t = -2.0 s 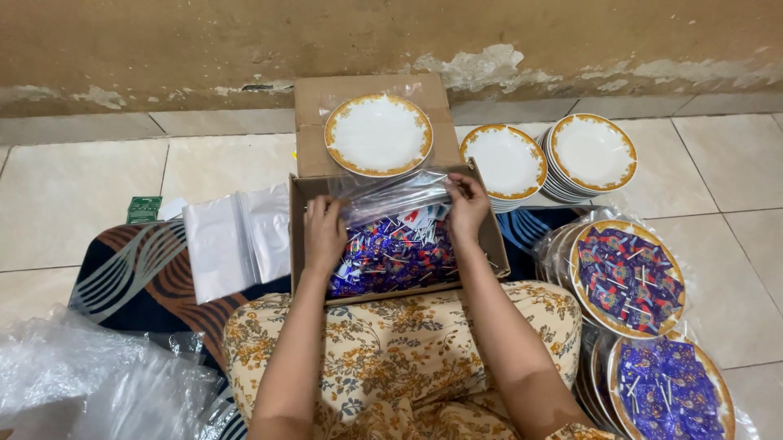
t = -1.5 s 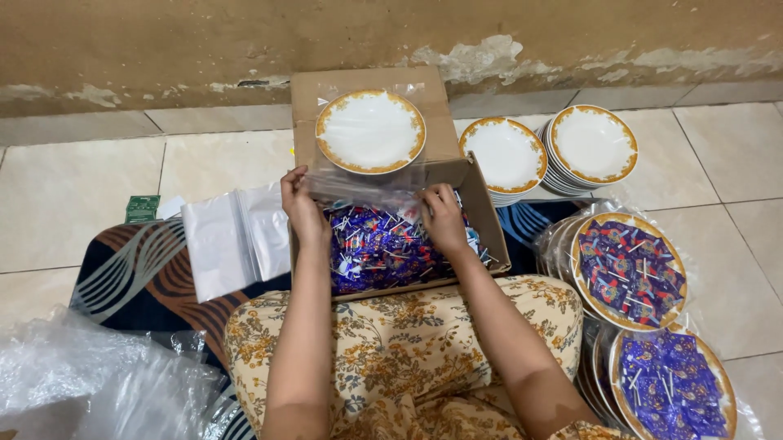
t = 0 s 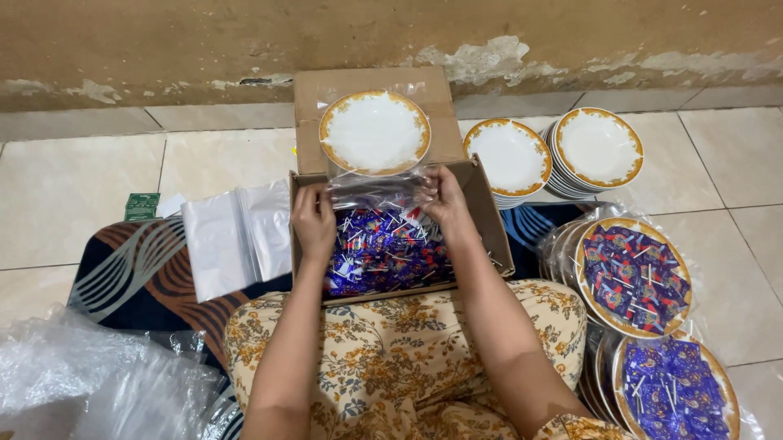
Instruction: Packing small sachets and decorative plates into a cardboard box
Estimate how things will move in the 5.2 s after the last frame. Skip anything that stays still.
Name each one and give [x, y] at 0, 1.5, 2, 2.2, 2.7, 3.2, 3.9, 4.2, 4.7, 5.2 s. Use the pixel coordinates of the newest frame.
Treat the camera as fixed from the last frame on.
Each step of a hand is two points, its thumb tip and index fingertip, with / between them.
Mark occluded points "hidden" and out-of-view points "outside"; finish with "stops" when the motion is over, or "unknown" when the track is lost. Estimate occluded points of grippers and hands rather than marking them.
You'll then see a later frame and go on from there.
clear plastic bag: [377, 181] [387, 182] [385, 180] [385, 184] [384, 182] [380, 181] [385, 180] [383, 179] [379, 161] [380, 161]
left hand: [322, 189]/[329, 189] [367, 193]/[348, 178] [336, 190]/[334, 173] [350, 202]/[339, 183] [328, 199]/[329, 194] [328, 203]/[330, 196] [342, 218]/[339, 199] [346, 217]/[345, 202] [323, 173]/[327, 175] [326, 174]/[323, 179]
right hand: [427, 171]/[430, 177] [422, 181]/[435, 166] [441, 178]/[445, 159] [434, 189]/[445, 168] [443, 179]/[452, 173] [439, 178]/[443, 166] [446, 167]/[446, 149] [447, 167]/[445, 168] [429, 163]/[430, 175] [432, 166]/[440, 177]

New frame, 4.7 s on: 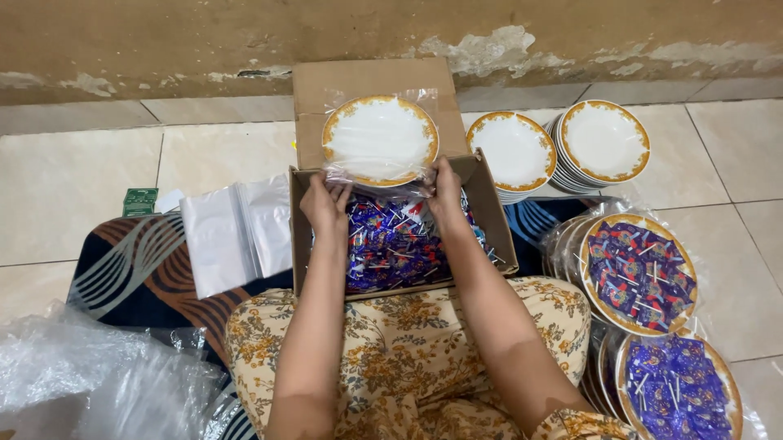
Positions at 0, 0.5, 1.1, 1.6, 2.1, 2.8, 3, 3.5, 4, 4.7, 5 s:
clear plastic bag: [380, 159] [381, 159] [380, 158] [380, 156] [380, 153] [380, 153] [381, 154] [382, 151] [382, 149] [385, 141] [384, 138]
left hand: [324, 172]/[327, 174] [327, 172]/[324, 177] [328, 171]/[329, 171] [314, 164]/[322, 170] [358, 191]/[325, 157] [329, 175]/[329, 166] [344, 179]/[335, 168] [344, 185]/[328, 165] [341, 184]/[349, 171] [346, 177]/[359, 144] [348, 174]/[356, 136]
right hand: [432, 161]/[433, 173] [435, 164]/[443, 175] [443, 155]/[436, 160] [440, 161]/[431, 172] [420, 170]/[436, 153] [443, 165]/[445, 155] [438, 164]/[442, 155] [443, 160]/[450, 155] [433, 168]/[440, 161] [434, 174]/[423, 134] [433, 169]/[421, 130]

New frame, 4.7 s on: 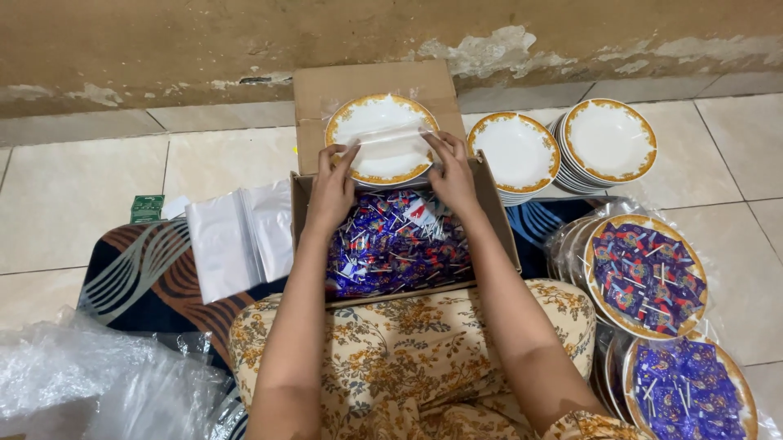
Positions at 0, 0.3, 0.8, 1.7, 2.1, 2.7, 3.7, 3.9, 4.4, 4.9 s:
purple lollipop sachet: hidden hidden hidden hidden hidden [397, 202] [382, 148] [386, 127] stops
left hand: [347, 180]/[358, 146] [348, 177]/[355, 139] [347, 216]/[343, 218] [355, 241]/[356, 222] [340, 234]/[335, 216] [341, 239]/[334, 222] [344, 228]/[348, 211] [349, 234]/[349, 214] [348, 231]/[347, 218] [359, 223]/[357, 222]
right hand: [434, 175]/[422, 135] [434, 170]/[420, 131] [456, 190]/[451, 181] [434, 229]/[428, 213] [447, 215]/[442, 203] [421, 207]/[408, 197] [382, 162]/[388, 158] [380, 152]/[397, 149] [383, 207]/[381, 195] [369, 252]/[373, 240]

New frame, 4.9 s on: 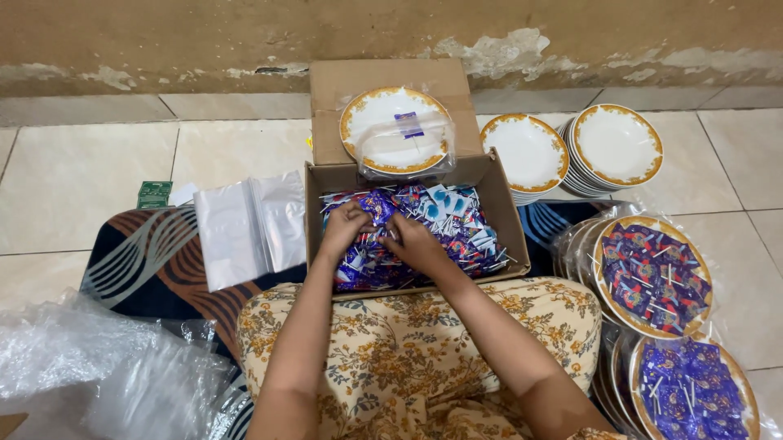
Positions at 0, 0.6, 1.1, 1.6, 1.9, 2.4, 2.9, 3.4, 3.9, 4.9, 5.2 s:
purple lollipop sachet: [377, 208] [386, 196] [394, 145] [391, 118] stops
purple lollipop sachet: hidden hidden hidden hidden hidden hidden [382, 203] [384, 202] [380, 197] [377, 127] [381, 125]
left hand: [372, 216]/[370, 214] [343, 207]/[354, 198] [349, 217]/[341, 197] [352, 209]/[348, 187] [351, 225]/[349, 200] [353, 213]/[359, 196] [371, 210]/[365, 203] [377, 206]/[370, 202] [375, 204]/[368, 202] [368, 215]/[373, 209] [369, 221]/[356, 208]
right hand: [384, 243]/[389, 231] [403, 213]/[400, 210] [412, 153]/[407, 148] [394, 147]/[400, 143] [389, 144]/[398, 136] [420, 191]/[415, 187] [403, 231]/[394, 218] [390, 238]/[393, 232] [397, 216]/[397, 212] [391, 142]/[396, 147] [384, 146]/[391, 145]

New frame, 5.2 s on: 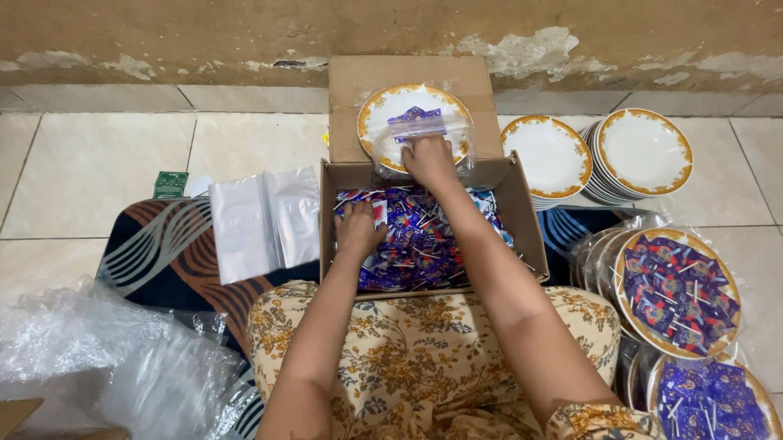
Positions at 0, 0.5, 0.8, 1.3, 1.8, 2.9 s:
purple lollipop sachet: hidden [367, 198] [373, 190] [382, 208] [388, 196] [394, 137]
left hand: [384, 226]/[372, 211] [367, 211]/[363, 202] [372, 204]/[367, 202] [380, 207]/[373, 200] [352, 188]/[367, 195] [368, 219]/[362, 207]
right hand: [404, 150]/[411, 149] [431, 206]/[424, 200] [418, 217]/[413, 212] [404, 235]/[405, 227] [413, 217]/[410, 214] [403, 156]/[400, 152]

